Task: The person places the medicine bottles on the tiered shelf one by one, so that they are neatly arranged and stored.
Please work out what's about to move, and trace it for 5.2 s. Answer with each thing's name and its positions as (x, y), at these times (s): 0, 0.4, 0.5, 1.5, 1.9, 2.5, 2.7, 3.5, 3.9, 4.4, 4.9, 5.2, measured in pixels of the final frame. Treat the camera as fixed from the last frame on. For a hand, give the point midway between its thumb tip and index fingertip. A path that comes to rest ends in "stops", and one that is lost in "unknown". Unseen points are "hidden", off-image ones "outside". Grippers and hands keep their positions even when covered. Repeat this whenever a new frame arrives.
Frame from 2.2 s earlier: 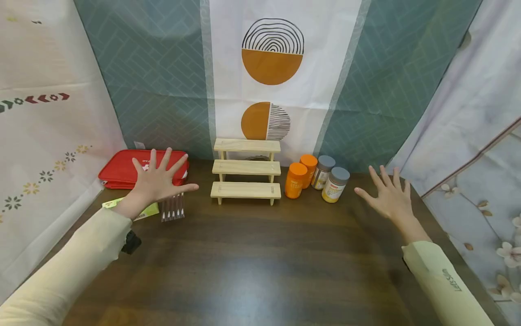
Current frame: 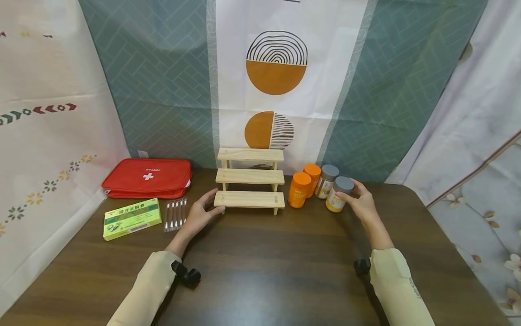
gray-capped bottle with yellow and white label: (339, 195) (339, 194) (339, 195) (334, 175) (326, 157) (295, 147) (283, 143) (251, 140) (239, 136) (235, 137) stops
right hand: (343, 185) (343, 184) (343, 184) (341, 161) (331, 143) (297, 132) (284, 128) (248, 126) (237, 122) (234, 124) (234, 125) (245, 127)

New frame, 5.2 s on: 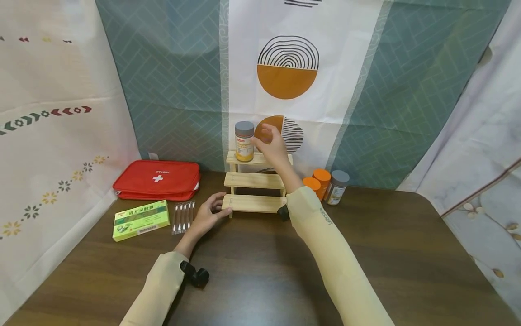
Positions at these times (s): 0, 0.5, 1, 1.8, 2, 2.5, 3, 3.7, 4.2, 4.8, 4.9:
right hand: (254, 131) (269, 147) (290, 160) (322, 161) (332, 161) (347, 169) (341, 174) (340, 177) (343, 177) (346, 176) (348, 176)

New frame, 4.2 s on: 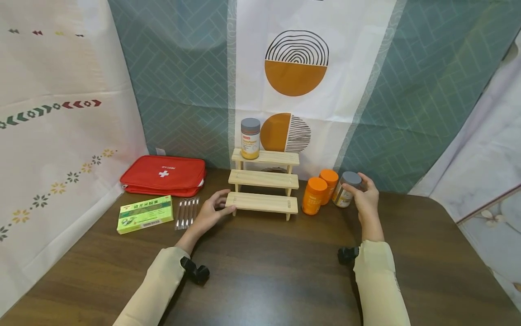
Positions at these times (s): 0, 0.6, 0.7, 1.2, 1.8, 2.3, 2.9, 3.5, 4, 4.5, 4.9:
gray-capped bottle with yellow and white label: (346, 189) (349, 189) (351, 188) (361, 178) (355, 167) (320, 155) (288, 140) (281, 142) stops
right hand: (351, 178) (355, 177) (357, 177) (368, 166) (362, 153) (326, 139) (289, 125) (282, 127) (283, 128) (288, 135) (297, 143)

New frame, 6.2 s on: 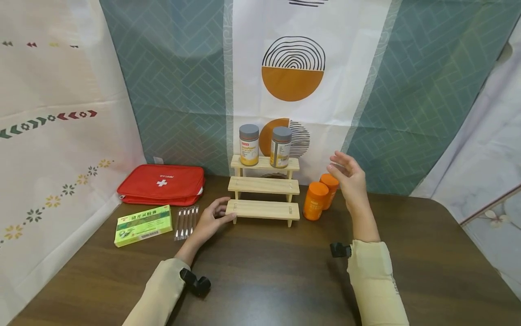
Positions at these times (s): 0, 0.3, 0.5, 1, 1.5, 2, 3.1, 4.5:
orange medicine bottle: (329, 189) (329, 189) (329, 189) (329, 189) (329, 189) (328, 189) (330, 189) (350, 168)
right hand: (329, 158) (335, 161) (335, 164) (333, 171) (331, 179) (328, 182) (331, 180) (357, 154)

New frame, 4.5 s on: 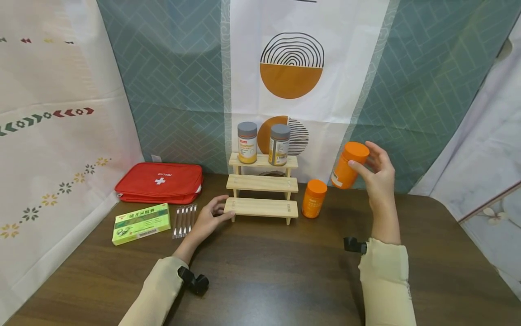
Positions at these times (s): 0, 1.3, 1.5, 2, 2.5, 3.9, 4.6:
orange medicine bottle: (348, 166) (310, 170) (297, 171) (264, 167) (251, 167) stops
right hand: (356, 151) (314, 155) (302, 157) (267, 155) (253, 155) (257, 163) (272, 169)

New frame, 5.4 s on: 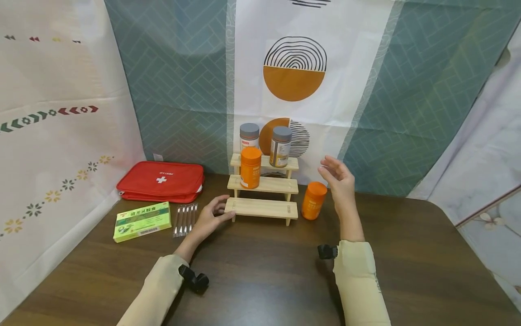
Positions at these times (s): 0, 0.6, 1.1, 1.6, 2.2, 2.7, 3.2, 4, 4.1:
orange medicine bottle: (313, 201) (313, 201) (313, 201) (314, 200) (313, 200) (314, 200) (318, 197) (324, 182) (324, 180)
right hand: (319, 162) (321, 176) (317, 185) (313, 191) (313, 192) (314, 191) (318, 187) (327, 169) (327, 167)

